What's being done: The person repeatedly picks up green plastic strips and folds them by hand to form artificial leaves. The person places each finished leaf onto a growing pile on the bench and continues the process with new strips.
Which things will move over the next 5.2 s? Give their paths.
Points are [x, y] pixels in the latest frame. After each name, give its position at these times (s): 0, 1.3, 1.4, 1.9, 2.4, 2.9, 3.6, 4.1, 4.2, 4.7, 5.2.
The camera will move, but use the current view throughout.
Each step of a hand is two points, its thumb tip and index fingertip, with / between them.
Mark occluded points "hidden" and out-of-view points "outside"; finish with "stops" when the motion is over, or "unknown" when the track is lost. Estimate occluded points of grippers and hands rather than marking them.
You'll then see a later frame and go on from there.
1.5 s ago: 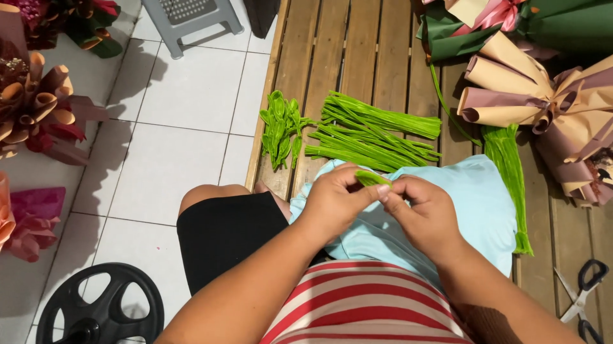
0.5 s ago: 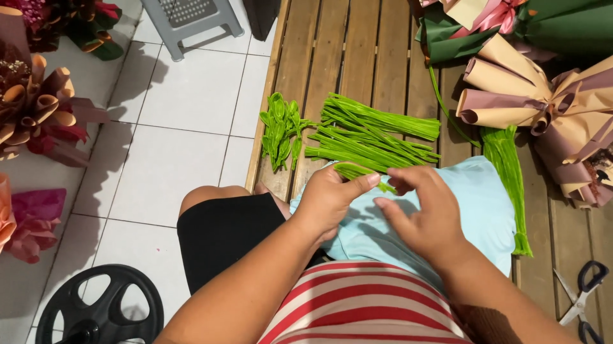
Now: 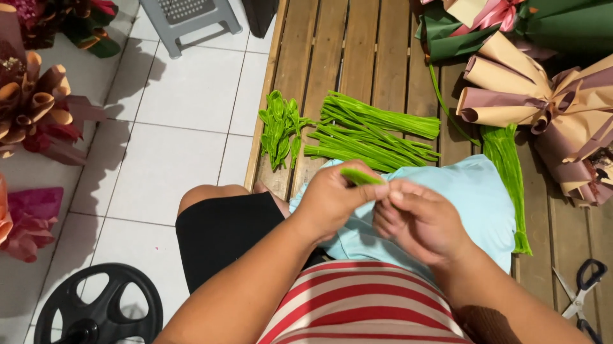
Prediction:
green pipe-cleaner leaf: [362, 177] [370, 179] [381, 160] [395, 168] [407, 168] [412, 171] [410, 191] [401, 180] [400, 177] [398, 179] [405, 179]
left hand: [394, 190]/[386, 182] [398, 199]/[394, 190] [394, 185]/[386, 186] [379, 187]/[382, 190] [389, 190]/[394, 193] [395, 196]/[397, 199] [402, 199]/[403, 212] [403, 190]/[403, 204] [402, 192]/[401, 206] [397, 193]/[395, 215] [398, 186]/[401, 215]
right hand: [391, 199]/[388, 199] [395, 197]/[385, 207] [396, 183]/[393, 195] [377, 183]/[382, 183] [423, 154]/[419, 149] [444, 141]/[415, 139] [426, 181]/[397, 181] [417, 170]/[395, 166] [403, 178]/[388, 163] [395, 180]/[388, 186] [420, 162]/[405, 165]

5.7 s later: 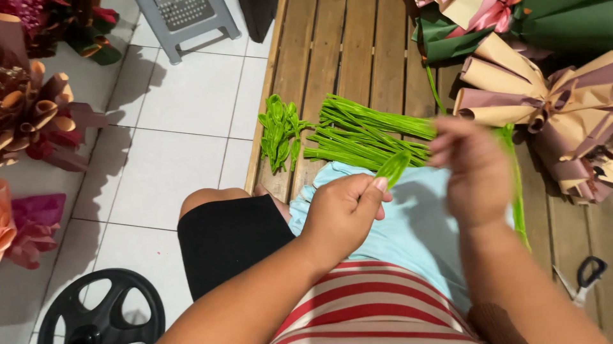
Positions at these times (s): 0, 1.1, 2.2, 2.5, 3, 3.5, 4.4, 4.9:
green pipe-cleaner leaf: [393, 169] [346, 147] [268, 127] hidden hidden hidden hidden hidden
green pipe-cleaner strip: hidden hidden hidden hidden [370, 145] [353, 110] [318, 171] [323, 196]
left hand: [380, 182]/[388, 202] [335, 172]/[349, 173] [257, 122]/[258, 129] [232, 154]/[237, 156] [248, 159]/[252, 163] [246, 159]/[248, 158] [283, 153]/[288, 140] [275, 145]/[292, 139]
right hand: [464, 141]/[440, 125] [407, 142]/[400, 129] [366, 171]/[366, 170] [367, 150]/[370, 140] [379, 177]/[377, 171] [380, 130]/[384, 126] [391, 168]/[385, 159] [364, 172]/[360, 167]

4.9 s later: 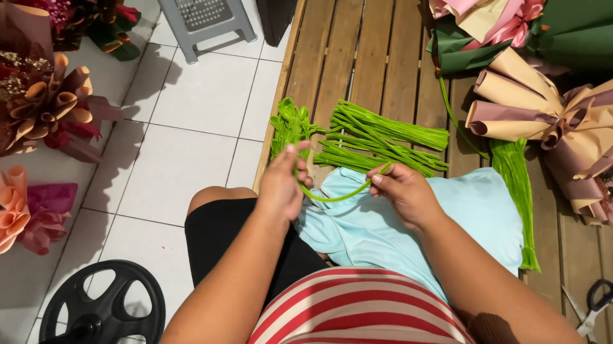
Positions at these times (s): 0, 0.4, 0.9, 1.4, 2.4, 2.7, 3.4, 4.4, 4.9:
green pipe-cleaner strip: [332, 200] [355, 212] [368, 217] [371, 220] [364, 223] [367, 187] [361, 181] [346, 169] [347, 170]
left hand: [288, 147]/[305, 142] [347, 170]/[353, 172] [362, 178]/[367, 185] [368, 184]/[374, 190] [379, 193]/[383, 194] [362, 164]/[368, 162] [365, 160]/[369, 161] [340, 138]/[346, 138] [337, 139]/[346, 139]
right hand: [374, 178]/[371, 172] [381, 169]/[378, 157] [381, 173]/[383, 150] [378, 174]/[380, 161] [381, 176]/[386, 164] [376, 179]/[365, 160] [366, 194]/[360, 204] [369, 195]/[361, 215] [372, 196]/[371, 226]

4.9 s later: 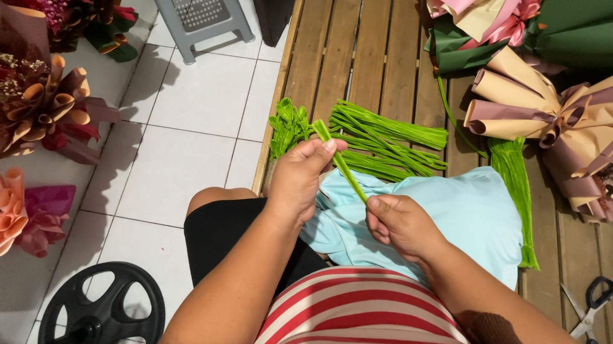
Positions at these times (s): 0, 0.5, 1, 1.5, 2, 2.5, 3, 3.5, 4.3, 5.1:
green pipe-cleaner strip: [346, 170] [365, 195] [403, 164] [411, 172] [412, 176] [395, 186] [408, 218] [408, 223] [389, 191] [392, 194]
left hand: [336, 140]/[345, 140] [380, 192]/[384, 190] [365, 183]/[368, 188] [366, 175]/[371, 165] [372, 180]/[378, 168] [373, 186]/[379, 178] [389, 202]/[392, 206] [392, 213]/[385, 212] [379, 189]/[370, 197] [384, 202]/[380, 198]
right hand: [371, 196]/[370, 226] [379, 179]/[382, 180] [439, 148]/[440, 140] [389, 176]/[392, 164] [391, 174]/[396, 170] [438, 157]/[417, 154] [398, 222]/[391, 217] [402, 214]/[399, 210] [390, 194]/[392, 185] [391, 201]/[389, 203]

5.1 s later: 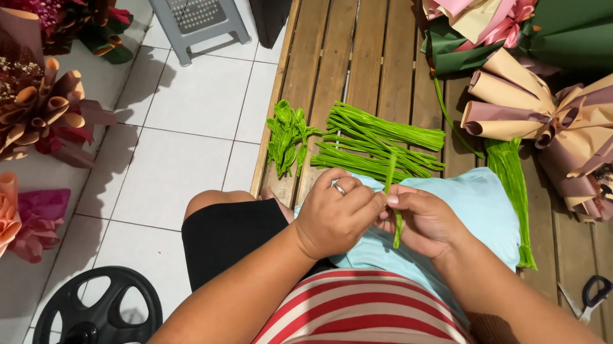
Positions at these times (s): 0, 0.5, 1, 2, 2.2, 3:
green pipe-cleaner strip: [392, 196] [402, 219] [394, 194] [385, 188] [380, 201] [358, 182]
left hand: [384, 204]/[380, 200] [378, 209]/[382, 216] [370, 195]/[374, 190] [385, 205]/[387, 203] [380, 206]/[380, 201] [366, 181]/[367, 181]
right hand: [390, 203]/[388, 204] [389, 215]/[387, 208] [402, 189]/[415, 182] [394, 196]/[395, 192] [387, 195]/[388, 193] [373, 201]/[369, 217]

